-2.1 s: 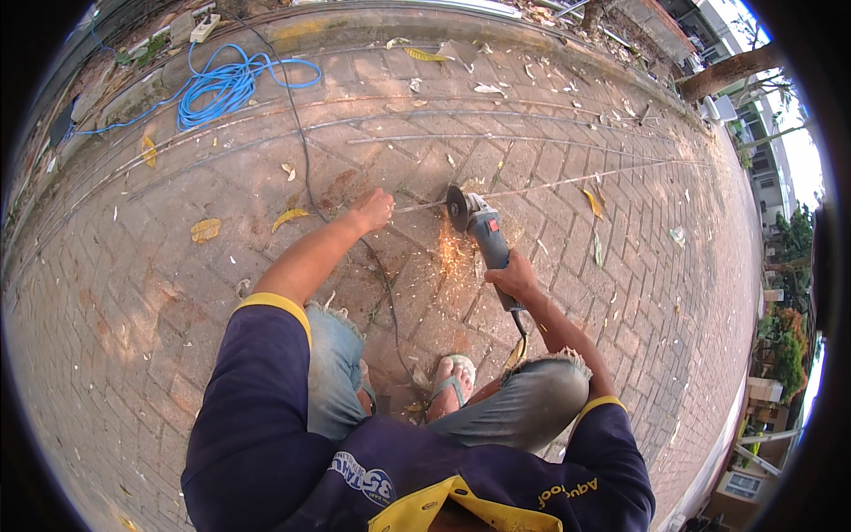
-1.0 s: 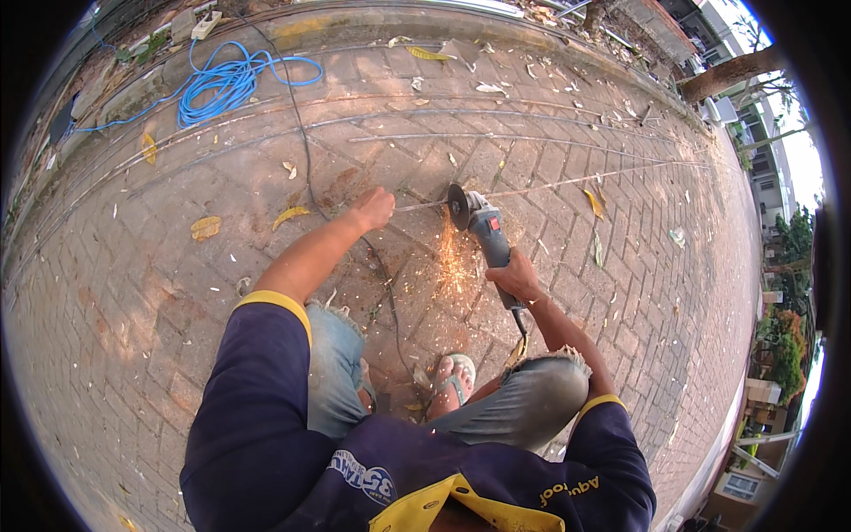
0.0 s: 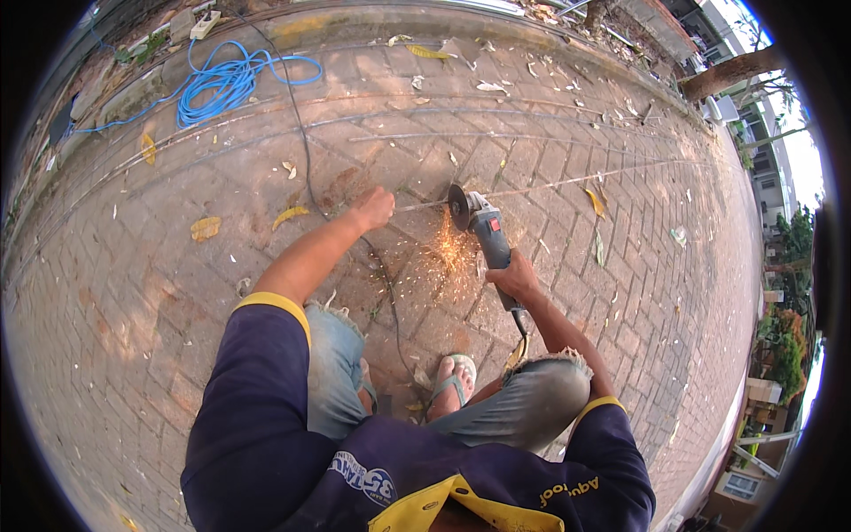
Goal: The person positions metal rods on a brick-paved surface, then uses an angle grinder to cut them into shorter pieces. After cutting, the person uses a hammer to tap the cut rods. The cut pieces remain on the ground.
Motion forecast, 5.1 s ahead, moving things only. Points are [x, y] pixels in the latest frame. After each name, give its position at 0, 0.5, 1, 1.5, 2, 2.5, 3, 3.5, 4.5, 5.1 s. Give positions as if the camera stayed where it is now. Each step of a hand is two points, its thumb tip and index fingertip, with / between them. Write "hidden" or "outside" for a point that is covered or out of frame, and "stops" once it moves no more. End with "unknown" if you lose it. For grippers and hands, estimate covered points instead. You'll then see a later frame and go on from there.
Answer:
grey corded angle grinder: [489, 233] [490, 231] [502, 228] [497, 209] [498, 209] [466, 168] [345, 122] [231, 147] [211, 235] [209, 238]
long rusty metal rod: [557, 182] [557, 181] [583, 179] stops
left hand: [387, 214]/[384, 215] [384, 213]/[384, 214] [353, 206]/[352, 204] [493, 217]/[477, 236] [499, 217]/[485, 232] [477, 191]/[456, 199] [345, 153]/[337, 152] [243, 177]/[225, 176] [231, 265]/[208, 264] [228, 263]/[202, 261]
right hand: [489, 276]/[508, 261] [490, 275]/[508, 259] [495, 272]/[512, 257] [484, 250]/[509, 236] [486, 252]/[510, 242] [438, 214]/[469, 200] [304, 183]/[345, 159] [473, 260]/[473, 227] [569, 321]/[576, 300] [568, 382]/[573, 371]

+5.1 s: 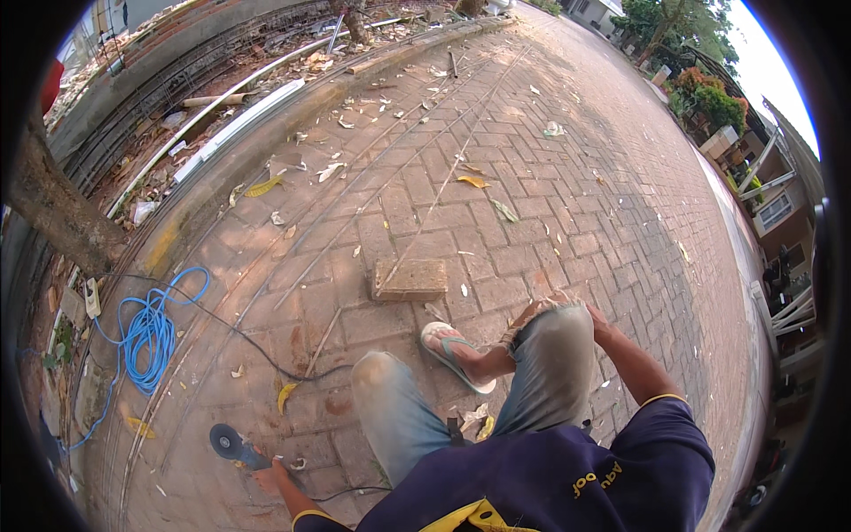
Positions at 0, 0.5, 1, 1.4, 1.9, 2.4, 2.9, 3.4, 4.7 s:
long rusty metal rod: [448, 180] [448, 180] [448, 180] [448, 180] [446, 182] [450, 170] [429, 175] [411, 159] [433, 135]
left hand: [275, 459]/[257, 473] [278, 466]/[257, 481] [276, 472]/[256, 487] [286, 483]/[267, 498] [316, 343]/[306, 336] [374, 301]/[371, 297] [309, 318]/[306, 313] [311, 242]/[307, 240] [341, 227]/[338, 225]
right hand: [564, 326]/[562, 315] [493, 285]/[493, 275] [445, 252]/[448, 249] [439, 237]/[439, 243] [426, 223]/[429, 230] [411, 228]/[412, 229] [368, 242]/[370, 242] [480, 244]/[492, 246] [470, 253]/[489, 255]

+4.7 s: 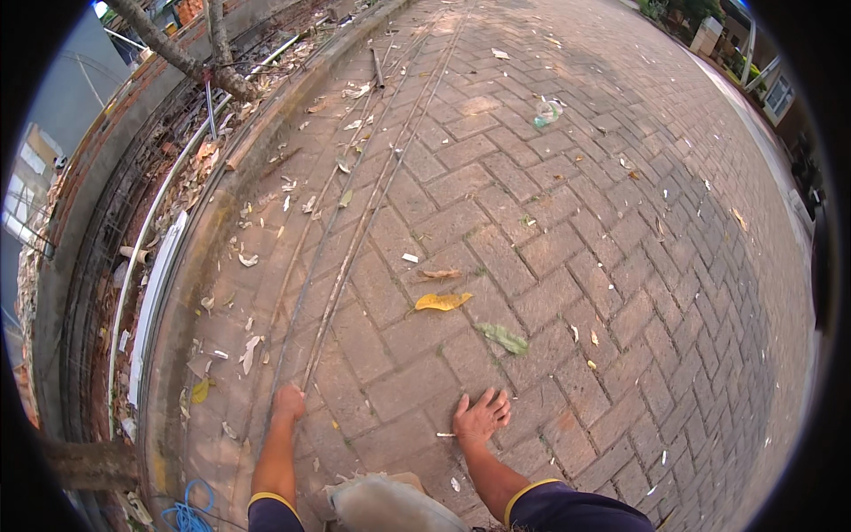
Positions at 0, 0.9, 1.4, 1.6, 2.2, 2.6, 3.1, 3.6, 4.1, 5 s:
long rusty metal rod: [366, 219] [363, 187] [368, 184] [370, 185] [373, 179] [364, 202] [354, 220] [345, 247] [342, 260] [342, 260]
left hand: [301, 397]/[298, 392] [312, 309]/[312, 308] [315, 309]/[316, 306] [318, 310]/[318, 307] [322, 308]/[322, 306] [324, 304]/[325, 304] [338, 327]/[327, 315] [343, 350]/[334, 342] [348, 388]/[342, 383] [295, 496]/[292, 491]
right hand: [465, 399]/[493, 390] [469, 400]/[498, 390] [467, 401]/[496, 392] [467, 401]/[496, 392] [466, 402]/[496, 393] [471, 401]/[501, 391] [482, 388]/[510, 380] [482, 383]/[509, 377] stops

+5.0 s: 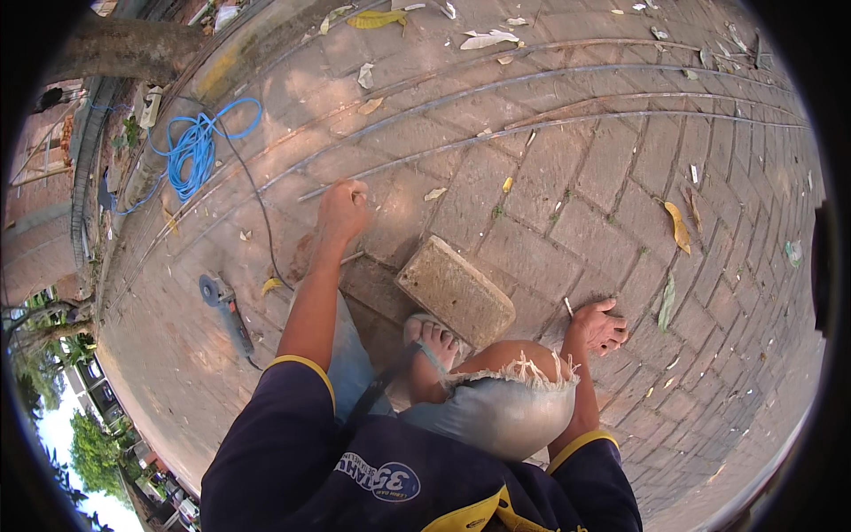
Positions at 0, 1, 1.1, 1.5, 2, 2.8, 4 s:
grey corded angle grinder: [229, 315] [229, 315] [229, 315] [229, 315] [229, 315] [229, 315] [234, 295]
long rusty metal rod: [644, 96] [644, 96] [644, 96] [647, 93] [650, 93] [646, 98] [666, 94]
left hand: [361, 199]/[362, 191] [390, 189]/[388, 183] [436, 155]/[434, 147] [481, 138]/[480, 129] [488, 133]/[486, 125] [474, 145]/[470, 136] [256, 308]/[246, 308]
right hand: [613, 301]/[624, 324] [607, 299]/[622, 321] [606, 298]/[621, 321] [606, 299]/[620, 321] [603, 299]/[619, 321] [599, 306]/[613, 326] [560, 389]/[564, 388]

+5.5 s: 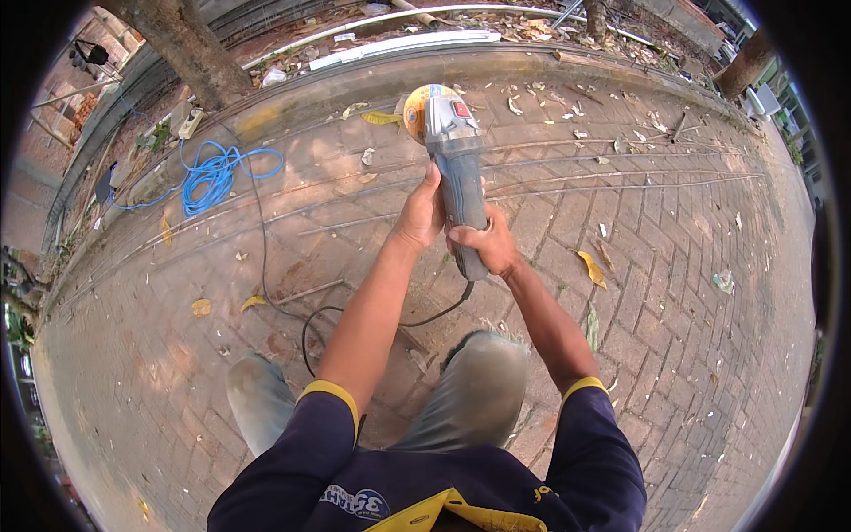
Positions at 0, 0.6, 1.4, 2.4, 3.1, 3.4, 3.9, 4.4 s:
grey corded angle grinder: [456, 173] [495, 208] [506, 229] [510, 234] [504, 229] [489, 225] [487, 221] [484, 219]
left hand: [427, 162]/[469, 166] [495, 208]/[504, 212] [508, 226]/[517, 246] [509, 236]/[511, 255] [520, 253]/[511, 254] [511, 252]/[498, 255] [355, 224]/[359, 220] [351, 229]/[353, 230]
right hand: [453, 237]/[451, 217] [473, 262]/[515, 237] [489, 277]/[529, 263] [487, 283]/[528, 271] [491, 269]/[519, 265] [487, 263]/[513, 258] [495, 252]/[515, 241] [494, 252]/[512, 240]

